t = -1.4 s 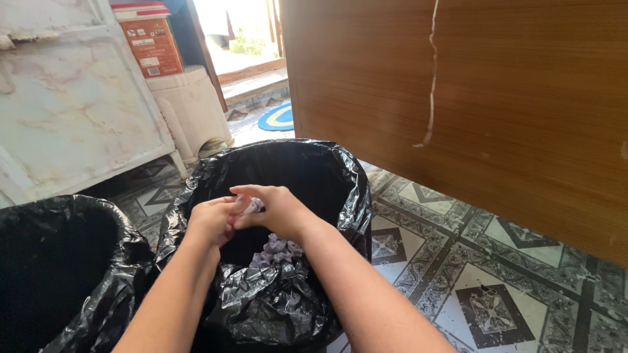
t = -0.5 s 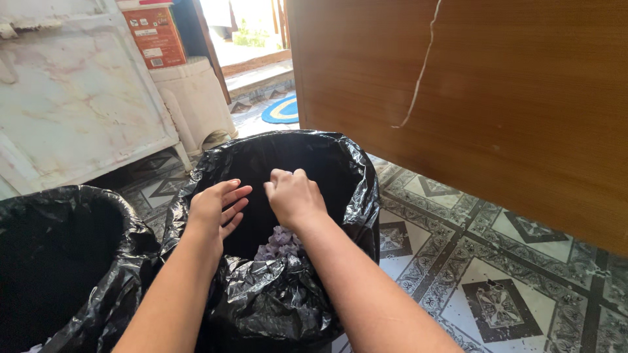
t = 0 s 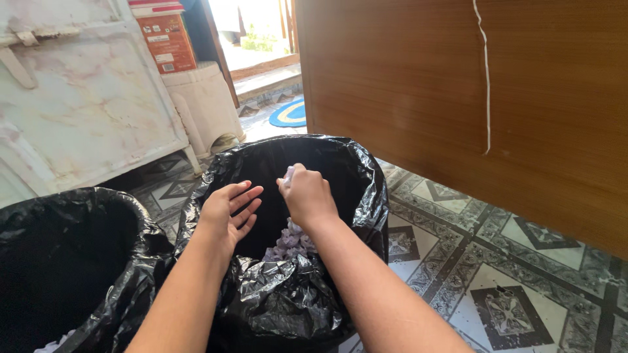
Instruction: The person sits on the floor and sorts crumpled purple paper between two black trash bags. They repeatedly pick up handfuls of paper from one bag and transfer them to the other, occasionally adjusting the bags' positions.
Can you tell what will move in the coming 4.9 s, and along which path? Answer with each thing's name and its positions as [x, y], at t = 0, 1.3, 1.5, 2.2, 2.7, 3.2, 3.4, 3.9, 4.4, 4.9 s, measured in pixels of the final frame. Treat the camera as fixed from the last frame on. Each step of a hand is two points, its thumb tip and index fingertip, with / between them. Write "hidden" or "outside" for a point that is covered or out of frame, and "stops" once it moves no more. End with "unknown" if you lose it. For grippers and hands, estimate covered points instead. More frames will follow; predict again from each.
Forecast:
left hand: [241, 185]/[248, 184] [280, 211]/[279, 193] [275, 211]/[278, 192] [271, 219]/[277, 192] [260, 239]/[238, 264] [258, 232]/[238, 256] [258, 237]/[232, 256] [46, 314]/[49, 244] outside outside
right hand: [279, 178]/[293, 179] [285, 198]/[287, 198] [283, 196]/[286, 194] [285, 201]/[290, 192] [276, 196]/[288, 198] [282, 185]/[293, 196] [274, 202]/[279, 175] [147, 259]/[152, 218] [80, 315]/[76, 242] [87, 323]/[107, 271]

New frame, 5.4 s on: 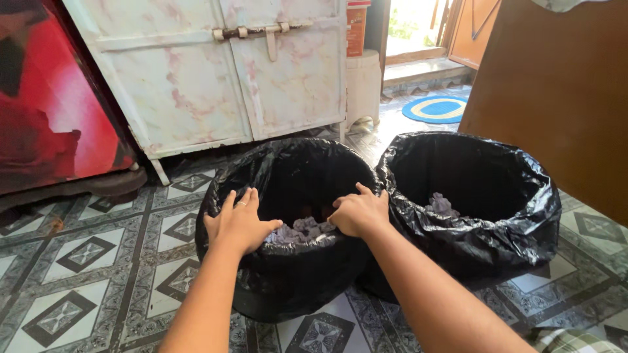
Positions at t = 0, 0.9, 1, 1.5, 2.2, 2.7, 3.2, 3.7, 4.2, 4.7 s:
bin lined with black trash bag: [292, 226] [288, 214] [291, 215] [287, 214] [277, 194] [259, 207] [252, 211] [262, 195] [265, 199] [258, 202]
crumpled purple paper ball: hidden hidden hidden hidden hidden hidden hidden [280, 232] [282, 205] [313, 176]
left hand: [280, 225]/[251, 187] [278, 215]/[254, 179] [275, 212]/[252, 175] [225, 212]/[215, 202] [215, 216]/[192, 184] [264, 229]/[274, 200] [297, 243]/[297, 215] [283, 241]/[278, 228] [286, 213]/[291, 202] [313, 182]/[314, 164]
right hand: [329, 220]/[336, 206] [338, 212]/[337, 212] [339, 212]/[340, 205] [353, 195]/[374, 168] [357, 193]/[369, 161] [339, 186]/[338, 160] [337, 205]/[336, 162] [349, 196]/[354, 158] [317, 207]/[356, 184] [321, 183]/[329, 159]

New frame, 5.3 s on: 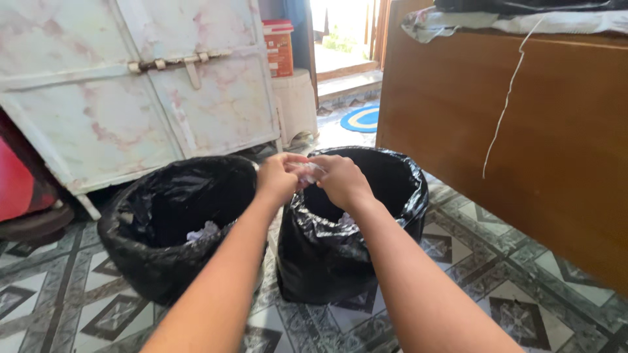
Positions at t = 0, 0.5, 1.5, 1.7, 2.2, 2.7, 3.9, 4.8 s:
bin lined with black trash bag: [351, 224] [351, 224] [351, 224] [351, 224] [351, 224] [351, 224] [349, 207] [340, 206]
crumpled purple paper ball: [306, 173] [352, 178] [355, 187] [367, 184] hidden hidden hidden hidden
left hand: [305, 169]/[306, 160] [337, 180]/[346, 173] [341, 188]/[344, 186] [338, 187]/[339, 185] [314, 201]/[318, 186] [320, 205]/[318, 195] [313, 231]/[320, 219] [332, 230]/[336, 223]
right hand: [311, 172]/[309, 161] [358, 172]/[356, 174] [342, 191]/[345, 181] [362, 184]/[361, 185] [354, 178]/[357, 193] [357, 186]/[353, 166] [348, 238]/[342, 219] [367, 233]/[371, 214]

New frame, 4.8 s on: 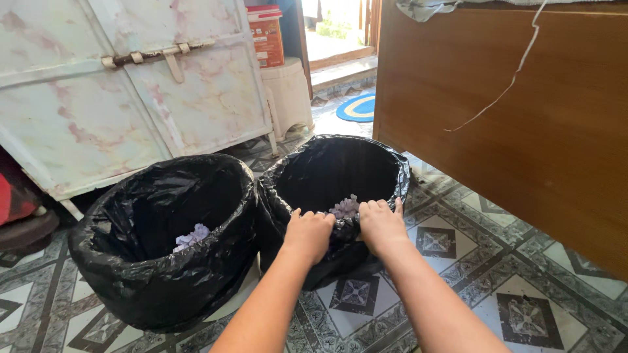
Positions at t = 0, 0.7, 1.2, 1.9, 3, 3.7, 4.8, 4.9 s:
bin lined with black trash bag: [167, 240] [165, 235] [164, 239] [164, 243] [154, 231] [143, 237] stops
left hand: [324, 231]/[329, 224] [218, 244]/[212, 220] [195, 273]/[184, 256] [188, 288]/[188, 278] [151, 302]/[155, 269] [212, 259]/[213, 229] [177, 285]/[182, 268] [183, 275]/[186, 251]
right hand: [361, 234]/[365, 213] [281, 231]/[271, 196] [217, 255]/[204, 243] [230, 247]/[232, 250] [242, 220]/[256, 187] [246, 225]/[247, 190] [241, 224]/[254, 188] [242, 229]/[255, 193]

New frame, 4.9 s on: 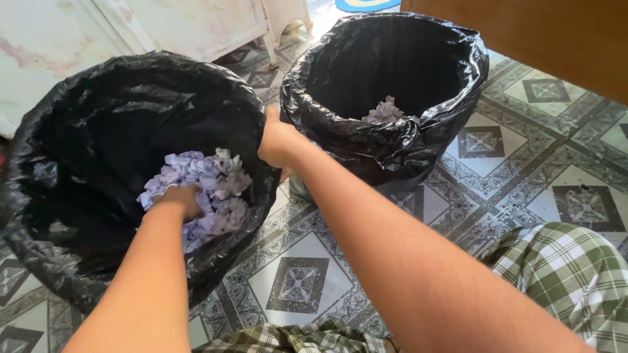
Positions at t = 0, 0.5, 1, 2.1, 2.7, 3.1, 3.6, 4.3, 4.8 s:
bin lined with black trash bag: [139, 181] [154, 200] [153, 202] [157, 177] [169, 169] stops
crumpled purple paper ball: hidden hidden hidden hidden [279, 87] [373, 77] [376, 89] [382, 84] [395, 88]
left hand: [202, 216]/[199, 189] [232, 219]/[225, 193] [223, 226]/[220, 216] [226, 164]/[226, 163] [298, 91]/[274, 81] [372, 72]/[363, 70] [346, 84]/[354, 82] [380, 90]/[374, 90] [373, 65]/[370, 75]
right hand: [267, 154]/[273, 107] [280, 201]/[307, 165] [278, 207]/[303, 175] [251, 147]/[273, 137] [291, 108]/[281, 68] [375, 74]/[379, 63] [388, 92]/[389, 92] [393, 79]/[392, 82] [391, 77]/[392, 82]

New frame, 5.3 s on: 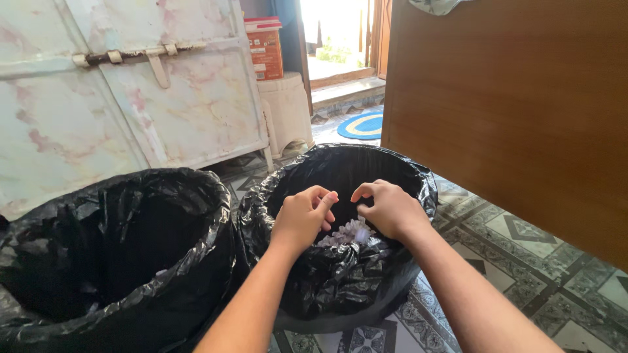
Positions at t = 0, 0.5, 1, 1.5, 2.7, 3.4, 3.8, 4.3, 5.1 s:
bin lined with black trash bag: [113, 265] [113, 265] [111, 289] [72, 258] [104, 266] [88, 258] [112, 243] [116, 286] [66, 295]
crumpled purple paper ball: hidden hidden hidden hidden hidden hidden [161, 256] [154, 222] [332, 199]
left hand: [336, 196]/[333, 204] [187, 213]/[192, 202] [51, 288]/[16, 299] outside [80, 288]/[41, 242] [54, 293]/[9, 242] [33, 293]/outside [23, 299]/outside [325, 198]/[317, 190]
right hand: [358, 210]/[357, 201] [278, 196]/[277, 191] [215, 234]/[247, 203] [215, 277]/[240, 225] [167, 307]/[165, 270] [192, 282]/[189, 263] [170, 271]/[164, 246] [151, 244]/[160, 207] [327, 215]/[337, 190]

